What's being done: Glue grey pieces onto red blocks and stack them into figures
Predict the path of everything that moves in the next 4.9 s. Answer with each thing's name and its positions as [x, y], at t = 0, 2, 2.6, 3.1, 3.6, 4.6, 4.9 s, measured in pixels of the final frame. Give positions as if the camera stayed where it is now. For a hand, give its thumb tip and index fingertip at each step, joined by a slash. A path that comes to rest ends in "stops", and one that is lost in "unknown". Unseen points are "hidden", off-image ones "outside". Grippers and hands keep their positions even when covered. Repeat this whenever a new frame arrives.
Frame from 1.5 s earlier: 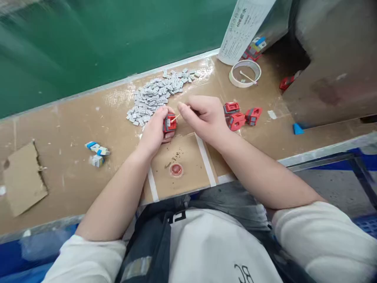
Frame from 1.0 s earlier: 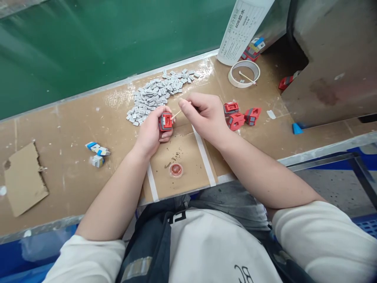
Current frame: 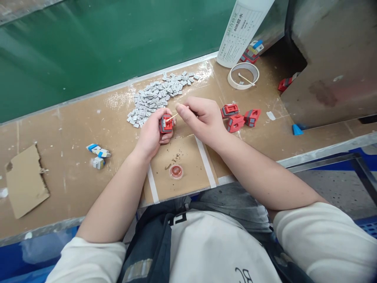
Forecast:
red toy block: [167, 124] hidden [153, 111] [159, 116] [157, 115] [161, 148] [162, 148]
thin glue applicator stick: [173, 116] [175, 167] stops
blue, white and yellow toy head: [104, 153] [98, 116] [169, 89] [164, 108] [158, 107] [162, 136] [163, 137]
left hand: [170, 108]/[171, 116] [142, 124]/[133, 124] [138, 93]/[159, 106] [144, 98]/[161, 110] [145, 102]/[159, 114] [175, 160]/[147, 145] [175, 156]/[148, 146]
right hand: [175, 105]/[190, 121] [108, 124]/[106, 106] [175, 78]/[170, 80] [160, 116]/[161, 103] [161, 112]/[155, 101] [161, 154]/[172, 138] [162, 154]/[172, 139]

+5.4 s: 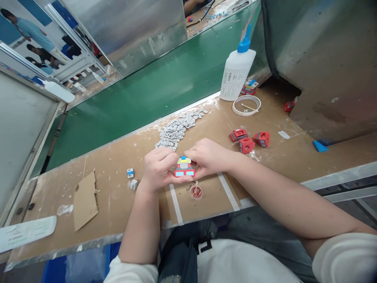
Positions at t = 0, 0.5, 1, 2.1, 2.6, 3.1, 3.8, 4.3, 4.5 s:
red toy block: [184, 171] [182, 171] [182, 172] [175, 157] [182, 153] [187, 149] [176, 146] [162, 101] [162, 94]
blue, white and yellow toy head: [184, 161] [180, 162] [180, 163] [174, 147] [186, 144] [189, 140] [179, 136] [166, 94] [165, 88]
left hand: [195, 177]/[174, 169] [196, 178]/[173, 169] [198, 178]/[174, 170] [177, 157]/[180, 152] [161, 144]/[187, 142] unknown
right hand: [185, 175]/[193, 165] [185, 175]/[195, 165] [185, 176]/[196, 165] [176, 161]/[184, 147] [175, 164]/[169, 137] [174, 157]/[171, 137] [176, 150]/[174, 131] [180, 103]/[177, 91] [180, 96]/[180, 81]

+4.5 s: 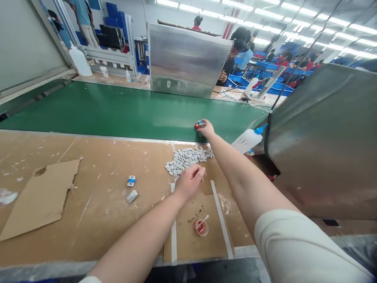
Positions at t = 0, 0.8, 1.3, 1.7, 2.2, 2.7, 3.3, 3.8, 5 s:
red toy block: [199, 127] [248, 139] stops
thin glue applicator stick: [204, 222] [204, 222] [204, 222] [205, 224] [208, 224] [213, 218] [219, 179] [217, 181] [205, 223]
blue, white and yellow toy head: [201, 123] [250, 136] stops
red toy block: [235, 184] [229, 179] [202, 172] [202, 173] [203, 173] [203, 173] [204, 178] [204, 179] [199, 170]
left hand: [204, 170]/[203, 179] [208, 176]/[210, 169] [206, 179]/[205, 168] [204, 181]/[208, 169] [205, 181]/[211, 167] [208, 181]/[210, 167] [210, 187]/[208, 176] [209, 187]/[208, 177] [206, 177]/[202, 167]
right hand: [199, 132]/[202, 122] [226, 181]/[230, 181] [207, 204]/[219, 205] [203, 222]/[218, 223] [208, 228]/[224, 225] [214, 209]/[229, 217] [227, 171]/[231, 189] [222, 172]/[230, 189] [205, 163]/[207, 164]

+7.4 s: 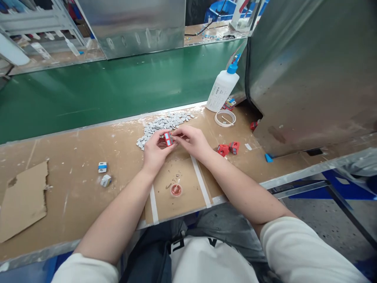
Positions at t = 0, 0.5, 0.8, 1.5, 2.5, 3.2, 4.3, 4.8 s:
left hand: [176, 144]/[170, 132] [174, 144]/[169, 133] [172, 143]/[169, 131] [167, 142]/[169, 134] [167, 138]/[169, 129] [158, 132]/[161, 130] [162, 137]/[168, 132] [167, 143]/[172, 132]
right hand: [173, 137]/[172, 139] [172, 139]/[171, 141] [170, 138]/[172, 137] [169, 143]/[171, 146] [169, 142]/[170, 145] [179, 184]/[189, 178] [174, 144]/[178, 151] [172, 143]/[175, 146]

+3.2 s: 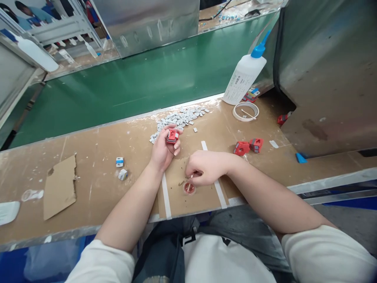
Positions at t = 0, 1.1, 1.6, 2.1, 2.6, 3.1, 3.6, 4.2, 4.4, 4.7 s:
thin glue applicator stick: [190, 182] [190, 182] [190, 182] [190, 182] [190, 182] [191, 179] [193, 137] [189, 140] [188, 141] [190, 138]
red toy block: [173, 137] [180, 135] [181, 136] [182, 137] [172, 135] [176, 138] [182, 143] stops
left hand: [171, 127]/[174, 125] [175, 132]/[181, 127] [180, 139]/[186, 127] [181, 138]/[186, 130] [168, 124]/[173, 128] [176, 126]/[179, 133] [182, 131]/[183, 136] stops
right hand: [192, 181]/[203, 176] [187, 140]/[192, 147] [185, 138]/[188, 142] [187, 140]/[191, 145] [189, 181]/[200, 179] [192, 181]/[204, 174] [197, 130]/[210, 139] [193, 135]/[206, 140] [191, 135]/[205, 141] [194, 131]/[208, 137]

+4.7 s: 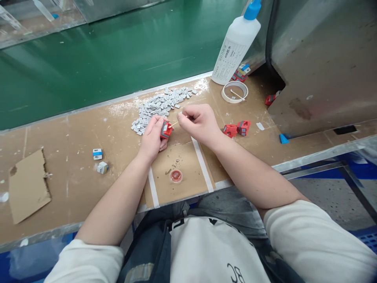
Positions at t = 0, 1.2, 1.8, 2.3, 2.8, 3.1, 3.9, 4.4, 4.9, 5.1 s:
thin glue applicator stick: [174, 124] [176, 123] [178, 172] stops
red toy block: [167, 130] [165, 129] [148, 118] [163, 120] [156, 126] [148, 122] [162, 127] [163, 123] [164, 119] [151, 121]
grey, blue and yellow toy head: [102, 167] [102, 167] [102, 167] [102, 167] [124, 112] [171, 107] [166, 119] [169, 116] [171, 114] [158, 112]
left hand: [166, 116]/[167, 123] [164, 115]/[165, 122] [136, 107]/[146, 110] [155, 111]/[168, 114] [144, 108]/[159, 116] [132, 104]/[154, 113] [157, 114]/[161, 125] [160, 118]/[158, 127] [168, 121]/[169, 107] [162, 121]/[157, 111]
right hand: [177, 116]/[193, 123] [180, 113]/[196, 122] [168, 134]/[185, 138] [104, 163]/[105, 165] [121, 126]/[124, 116] [170, 108]/[171, 105] [165, 124]/[160, 110] [163, 124]/[157, 110] [175, 104]/[178, 107] [166, 127]/[168, 114]

